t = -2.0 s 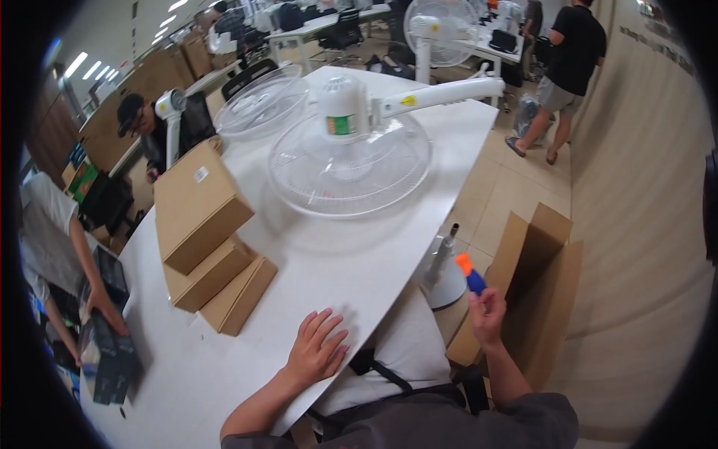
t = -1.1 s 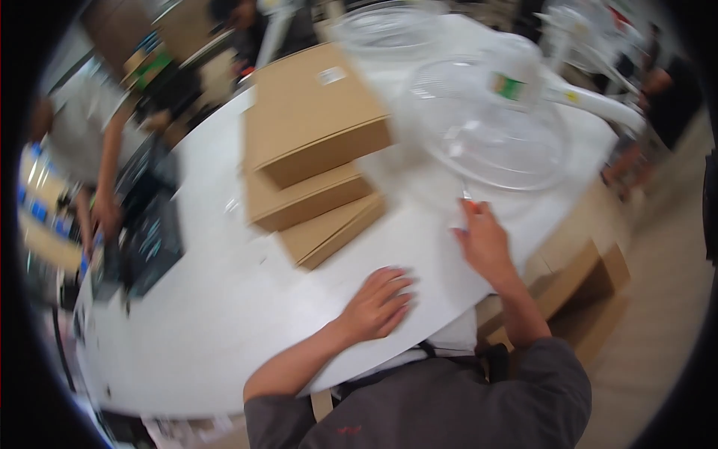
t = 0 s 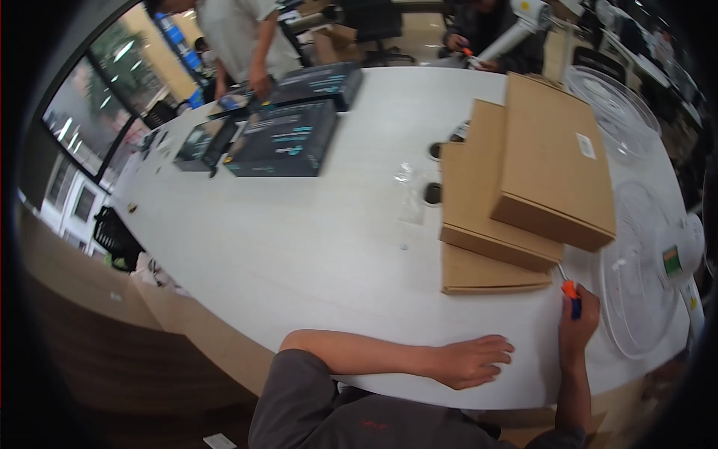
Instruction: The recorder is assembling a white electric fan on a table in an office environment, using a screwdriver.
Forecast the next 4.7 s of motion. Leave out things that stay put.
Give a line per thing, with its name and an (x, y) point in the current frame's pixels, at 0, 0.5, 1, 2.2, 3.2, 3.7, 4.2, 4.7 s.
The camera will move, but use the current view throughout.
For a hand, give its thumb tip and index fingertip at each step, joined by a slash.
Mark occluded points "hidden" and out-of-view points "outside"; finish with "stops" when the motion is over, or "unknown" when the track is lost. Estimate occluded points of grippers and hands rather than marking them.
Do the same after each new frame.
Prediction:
white electric fan body with grille: (668, 275) (668, 275) (668, 275) (668, 275) (661, 271) (658, 270) stops
left hand: (491, 380)/(495, 373) (488, 381)/(488, 374) (496, 366)/(499, 357) (490, 326)/(492, 322) (571, 354)/(584, 341) (571, 359)/(584, 344) unknown

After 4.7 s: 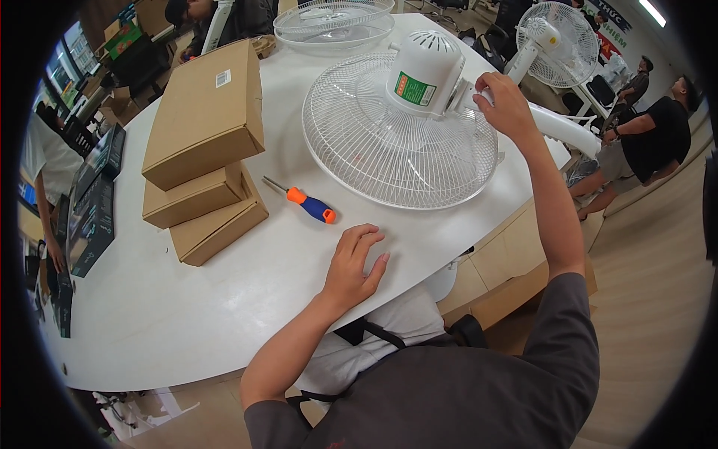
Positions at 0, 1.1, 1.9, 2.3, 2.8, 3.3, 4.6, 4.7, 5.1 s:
right hand: (479, 98)/(483, 88) (483, 108)/(474, 101) (472, 105)/(478, 73) (467, 108)/(460, 92) (468, 108)/(462, 91) (470, 107)/(463, 86) (464, 120)/(471, 103) (460, 122)/(469, 105) (465, 132)/(479, 112)

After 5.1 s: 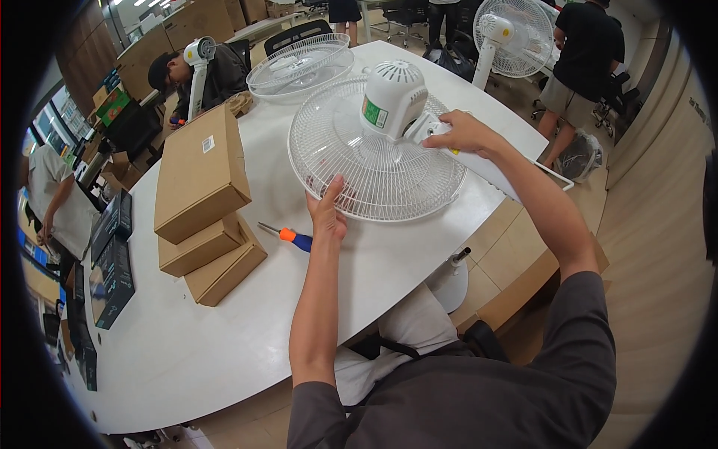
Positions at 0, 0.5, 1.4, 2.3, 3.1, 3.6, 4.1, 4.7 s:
white electric fan body with grille: (396, 135) (385, 124) (364, 142) (382, 151) (377, 147) stops
left hand: (340, 177)/(324, 168) (318, 161)/(286, 140) (274, 153)/(257, 137) (292, 155)/(291, 152) (292, 156)/(296, 155) (295, 158)/(296, 155) (294, 156)/(298, 158) (289, 163)/(295, 160)
right hand: (427, 147)/(441, 124) (417, 150)/(427, 136) (376, 163)/(404, 139) (378, 156)/(398, 146) (376, 150)/(395, 142) (378, 135)/(395, 141) (382, 134)/(397, 140) (394, 165)/(399, 143)

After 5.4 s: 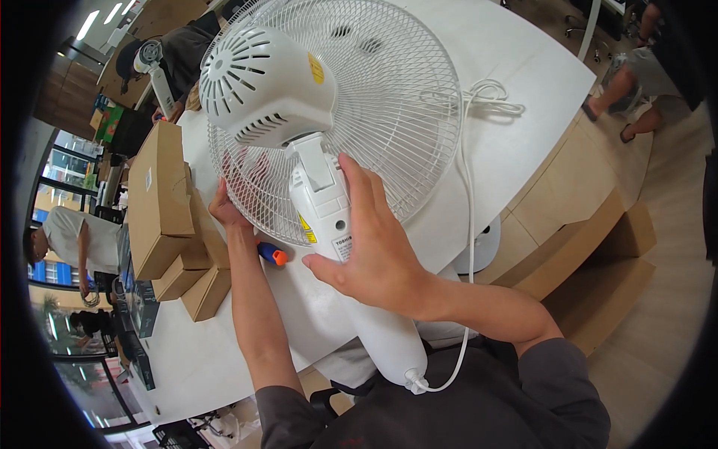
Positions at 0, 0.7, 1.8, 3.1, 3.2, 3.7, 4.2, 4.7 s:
white electric fan body with grille: (314, 152) (308, 154) (338, 126) (338, 117) (332, 123) (313, 200) (325, 140) (375, 118)
left hand: (219, 180)/(234, 156) (214, 186)/(230, 164) (234, 157)/(257, 148) (232, 159)/(249, 147) (231, 160)/(246, 147) (225, 160)/(238, 146) (224, 165)/(238, 148) (226, 157)/(233, 139)
right hand: (314, 256)/(350, 157) (322, 277)/(359, 165) (325, 187)/(357, 116) (296, 218)/(343, 136) (297, 224)/(343, 138) (294, 222)/(362, 133) (304, 225)/(355, 136) (400, 182)/(400, 133)

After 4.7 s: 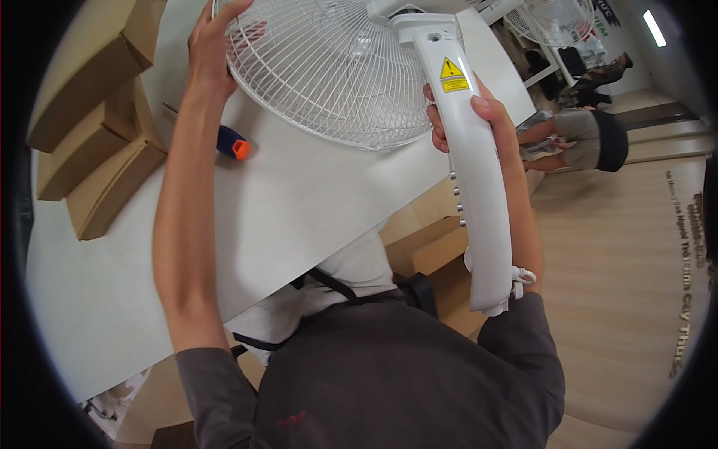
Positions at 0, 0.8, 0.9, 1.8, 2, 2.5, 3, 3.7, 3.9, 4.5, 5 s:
white electric fan body with grille: (398, 51) (450, 64) (451, 65) (355, 47) (350, 48) (342, 13) outside (420, 37) (420, 37) (399, 114) (398, 47)
left hand: outside outside outside (223, 14)/(234, 17) (215, 14)/(230, 17) (209, 25)/(223, 25) (142, 138)/(157, 119) (269, 101)/(237, 54) (453, 305)/(410, 177) (526, 304)/(510, 169) (486, 288)/(487, 206)
right hand: (471, 97)/(438, 70) (532, 137)/(473, 91) (533, 135)/(475, 90) (432, 45)/(403, 46) (425, 34)/(389, 41) (505, 21)/(440, 27) (562, 207)/(549, 192) (574, 297)/(577, 267) (552, 319)/(569, 308) (562, 251)/(576, 242) (551, 303)/(574, 239)

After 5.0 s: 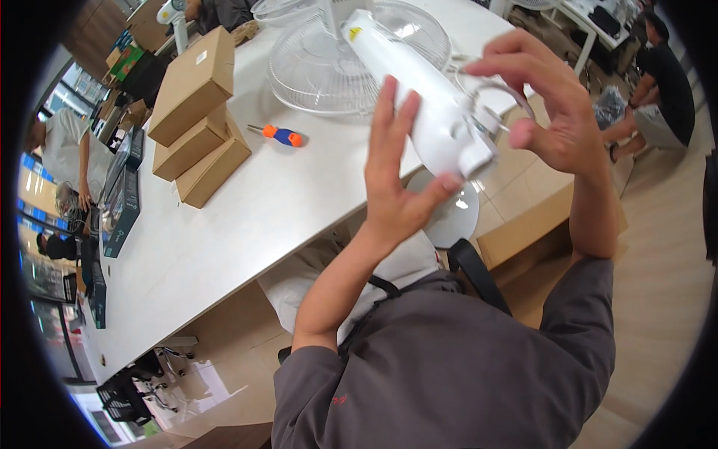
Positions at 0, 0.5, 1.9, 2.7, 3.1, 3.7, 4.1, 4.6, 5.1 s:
orange and blue screwdriver: (276, 134) (276, 134) (276, 134) (285, 141) (385, 20) (451, 45) (437, 47) (435, 47) (434, 55)
white electric fan body with grille: (370, 47) (369, 39) (369, 39) (369, 39) (369, 39) (359, 39) stops
left hand: (462, 178)/(410, 95) (332, 177)/(315, 150) (326, 133)/(320, 131) (254, 193)/(254, 187) (315, 104)/(310, 99) (399, 74)/(350, 66) (377, 76)/(339, 72) (378, 72)/(341, 73) (381, 67)/(346, 70)
right hand: (501, 147)/(482, 75) outside/(436, 14) (375, 63)/(401, 38) (298, 165)/(301, 145) (405, 42)/(406, 34) (466, 64)/(459, 52) (453, 66)/(443, 53) (451, 65)/(444, 55) (450, 66)/(445, 61)

